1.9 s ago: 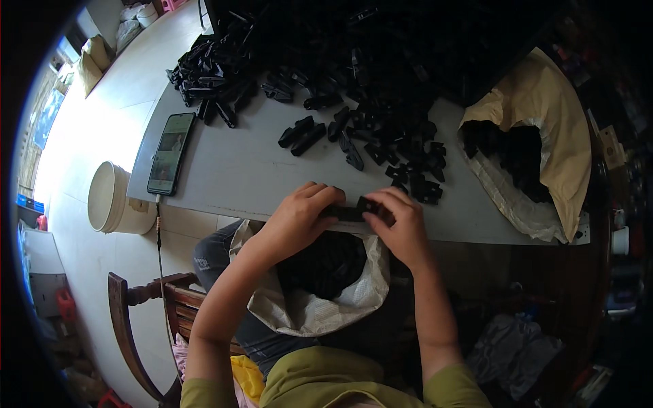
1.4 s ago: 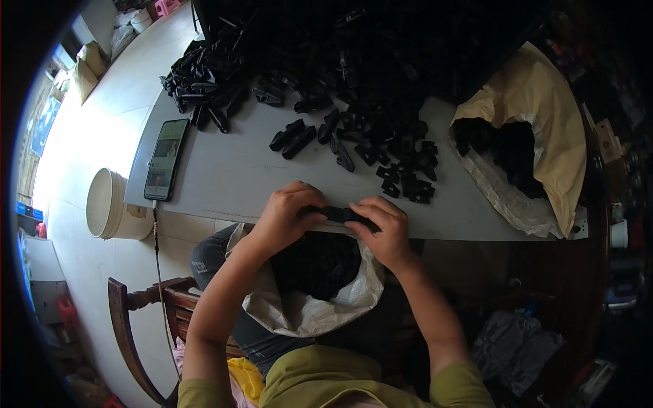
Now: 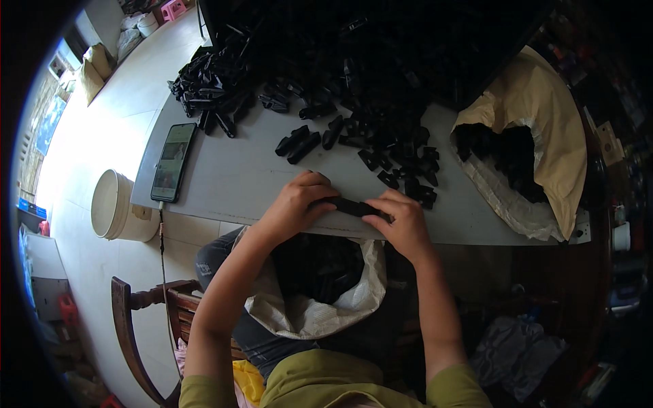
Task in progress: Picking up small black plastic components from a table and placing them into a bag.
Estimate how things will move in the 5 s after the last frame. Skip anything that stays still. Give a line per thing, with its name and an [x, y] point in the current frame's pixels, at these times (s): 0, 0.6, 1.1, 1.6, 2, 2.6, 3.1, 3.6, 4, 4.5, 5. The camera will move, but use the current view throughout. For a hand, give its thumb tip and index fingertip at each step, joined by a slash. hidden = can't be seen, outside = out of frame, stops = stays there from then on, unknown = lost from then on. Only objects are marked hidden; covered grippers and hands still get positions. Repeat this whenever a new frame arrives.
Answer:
long black plastic shell: [345, 205] [342, 231] [342, 231] hidden hidden hidden hidden hidden hidden hidden hidden
long black plastic shell: [304, 147] [309, 151] [325, 208] [326, 209] hidden hidden hidden hidden hidden hidden hidden
long black plastic shell: [292, 140] [292, 140] [292, 140] [292, 140] [293, 141] [332, 206] [345, 233] hidden hidden hidden hidden
long black plastic shell: [333, 132] [333, 132] [333, 132] [333, 132] [333, 132] [333, 132] [333, 132] [331, 179] [330, 206] hidden hidden
small black plastic clip: hidden [368, 191] [355, 203] [351, 212] hidden hidden hidden hidden hidden hidden hidden
small black plastic clip: hidden hidden hidden hidden [409, 199] [362, 209] hidden hidden hidden hidden hidden
small black plastic clip: hidden hidden hidden hidden hidden hidden [402, 185] [388, 196] [371, 214] hidden hidden
left hand: [330, 207]/[336, 191] [304, 162]/[304, 152] [323, 217]/[325, 202] [327, 219]/[331, 204] [289, 154]/[289, 140] [325, 215]/[327, 200] [325, 189]/[335, 176] [333, 186]/[336, 166] [324, 212]/[331, 197] [331, 108]/[328, 74] [331, 165]/[335, 125]
right hand: [366, 217]/[368, 197] [370, 198]/[369, 184] [351, 207]/[351, 186] [345, 221]/[345, 204] [406, 205]/[409, 194] [354, 217]/[358, 199] [398, 203]/[401, 188] [380, 206]/[387, 190] [359, 222]/[362, 206] [353, 251]/[353, 229] [394, 195]/[397, 180]

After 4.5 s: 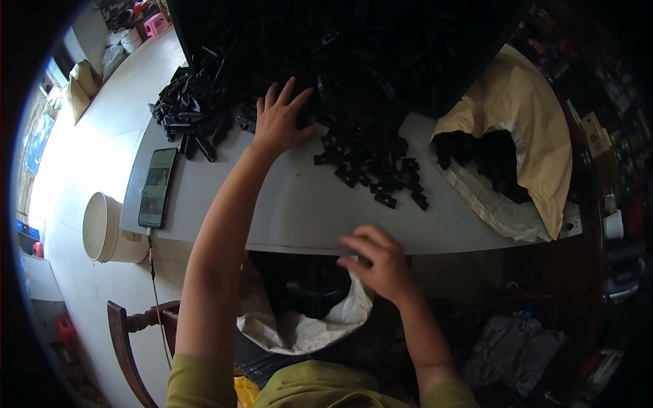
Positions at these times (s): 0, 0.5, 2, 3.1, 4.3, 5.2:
long black plastic shell: hidden [242, 178] [231, 204] [312, 222] [321, 247] hidden
long black plastic shell: hidden [251, 151] [244, 162] [244, 162] [300, 211] [312, 224]
small black plastic clip: hidden [383, 203] [326, 237] hidden hidden hidden
small black plastic clip: hidden hidden hidden hidden [366, 213] [340, 224]
left hand: [313, 126]/[308, 91] [315, 183]/[317, 143] [302, 251]/[305, 234] [307, 230]/[309, 214] [298, 216]/[300, 197] [308, 228]/[312, 214]
right hand: [340, 267]/[339, 246] [378, 210]/[380, 195] [322, 239]/[322, 217] [338, 228]/[341, 211] [360, 214]/[355, 202] [330, 230]/[328, 214]

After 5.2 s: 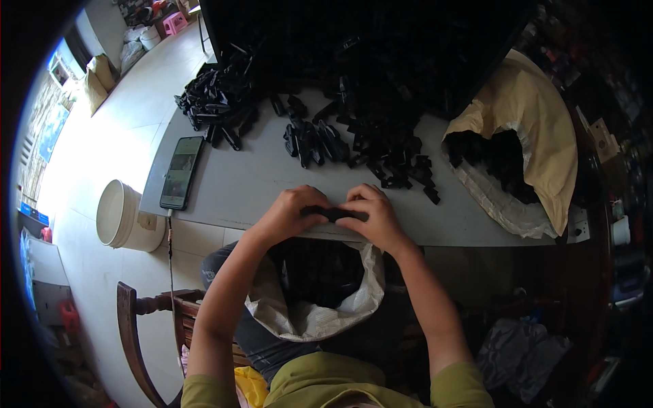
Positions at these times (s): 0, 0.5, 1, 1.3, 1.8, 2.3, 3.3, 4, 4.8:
long black plastic shell: hidden [298, 167] [325, 205] [327, 210] [330, 235] [330, 235] [330, 235] [330, 235] hidden
long black plastic shell: hidden hidden hidden hidden [319, 150] [326, 197] [334, 221] stops
long black plastic shell: hidden hidden hidden hidden hidden [309, 153] [318, 173] [326, 193] [328, 218]
long black plastic shell: hidden hidden hidden hidden hidden [294, 133] [294, 133] [294, 133] [328, 191]
small black plastic clip: hidden [386, 191] [359, 207] [351, 213] hidden hidden hidden hidden hidden
small black plastic clip: hidden hidden hidden hidden [370, 181] [339, 193] hidden hidden hidden
small black plastic clip: hidden hidden hidden hidden hidden hidden [359, 176] [353, 202] hidden
left hand: [322, 217]/[327, 204] [299, 180]/[298, 165] [320, 209]/[324, 195] [321, 212]/[328, 199] [316, 176]/[322, 162] [320, 205]/[323, 191] [309, 186]/[310, 178] [317, 205]/[326, 191] [326, 194]/[332, 179]
right hand: [343, 220]/[342, 205] [389, 196]/[387, 186] [354, 213]/[354, 195] [346, 218]/[345, 205] [372, 185]/[370, 172] [342, 201]/[341, 186] [357, 182]/[353, 167] [343, 209]/[347, 195] [354, 199]/[356, 182]

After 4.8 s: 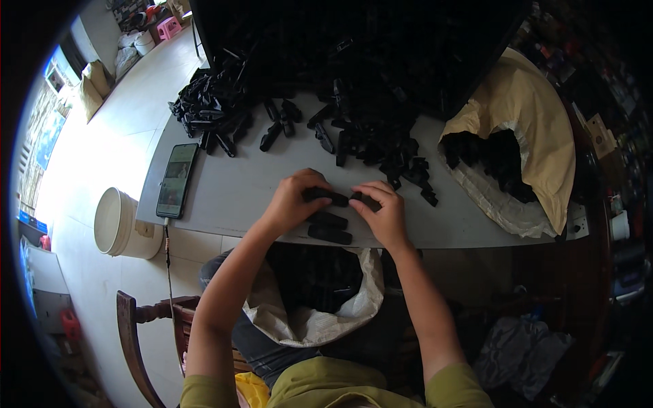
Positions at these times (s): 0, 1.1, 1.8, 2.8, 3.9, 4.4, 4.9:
long black plastic shell: [325, 196] [342, 232] [342, 232] [342, 232] [342, 232] hidden hidden
long black plastic shell: [324, 138] [325, 154] [329, 198] [336, 217] [336, 217] hidden hidden
long black plastic shell: [342, 148] [342, 148] [342, 148] [327, 165] [330, 192] hidden hidden
long black plastic shell: [270, 137] [270, 137] [270, 137] [270, 137] [270, 137] [269, 136] [305, 210]
small black plastic clip: hidden [381, 186] [362, 203] hidden hidden hidden hidden
small black plastic clip: hidden hidden [383, 182] [380, 185] [357, 195] hidden hidden
small black plastic clip: hidden hidden hidden hidden hidden [375, 200] [354, 203]
left hand: [323, 199]/[329, 184] [318, 158]/[329, 145] [328, 206]/[332, 191] [323, 168]/[325, 150] [326, 201]/[327, 185] [277, 149]/[275, 141] [301, 218]/[304, 210]
right hand: [351, 203]/[354, 187] [382, 191]/[385, 182] [358, 208]/[360, 192] [379, 189]/[385, 176] [345, 203]/[347, 190] [379, 209]/[383, 184] [353, 208]/[349, 192]

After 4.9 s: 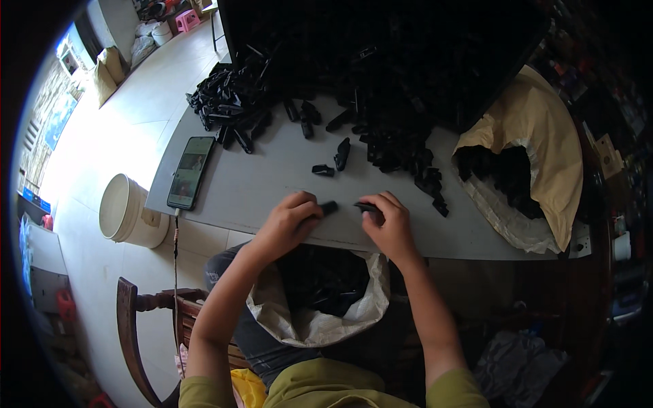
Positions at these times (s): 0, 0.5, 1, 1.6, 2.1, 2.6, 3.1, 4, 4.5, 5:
long black plastic shell: [318, 212] [327, 223] [308, 219] hidden hidden hidden hidden hidden hidden hidden
long black plastic shell: [342, 154] [342, 154] [342, 154] [337, 158] [342, 207] [340, 215] hidden hidden hidden hidden
long black plastic shell: hidden hidden hidden hidden hidden hidden hidden [294, 176] [294, 176] [298, 201]
small black plastic clip: [366, 208] [357, 225] [328, 219] hidden hidden hidden hidden hidden hidden hidden
small black plastic clip: [322, 170] [322, 170] [322, 170] [371, 208] [378, 213] [371, 224] hidden hidden hidden hidden
small black plastic clip: hidden hidden hidden hidden hidden hidden [436, 208] [372, 220] [367, 233] hidden
left hand: [313, 220]/[317, 212] [320, 230]/[322, 219] [308, 230]/[305, 218] [330, 160]/[344, 149] [337, 212]/[342, 198] [335, 219]/[341, 206] [339, 131]/[340, 108] [336, 225]/[339, 210] [336, 234]/[341, 220] [299, 203]/[299, 191]
right hand: [365, 214]/[363, 198] [351, 234]/[350, 218] [318, 229]/[322, 215] [362, 208]/[363, 194] [368, 214]/[374, 201] [353, 233]/[358, 219] [433, 214]/[442, 200] [371, 227]/[377, 212] [355, 238]/[359, 224] [401, 197]/[397, 184]

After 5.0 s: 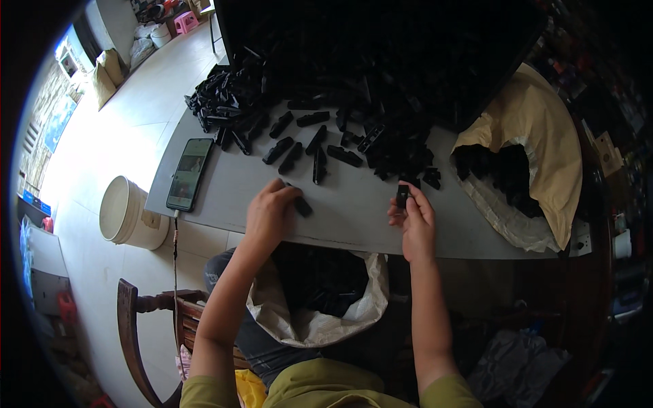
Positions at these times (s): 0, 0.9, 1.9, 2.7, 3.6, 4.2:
long black plastic shell: [319, 164] [319, 164] [336, 213] [341, 221] hidden hidden
long black plastic shell: [344, 156] [344, 156] [344, 156] [344, 156] [345, 157] [346, 202]
small black plastic clip: hidden [415, 185] [376, 196] [362, 227] hidden hidden
left hand: [298, 203]/[298, 191] [312, 190]/[323, 180] [329, 222]/[330, 205] [337, 230]/[342, 217] [338, 169]/[344, 154] [335, 203]/[346, 190]
right hand: [400, 197]/[395, 184] [400, 194]/[408, 180] [373, 206]/[385, 198] [365, 235]/[371, 227] [384, 208]/[380, 198] [385, 212]/[394, 198]

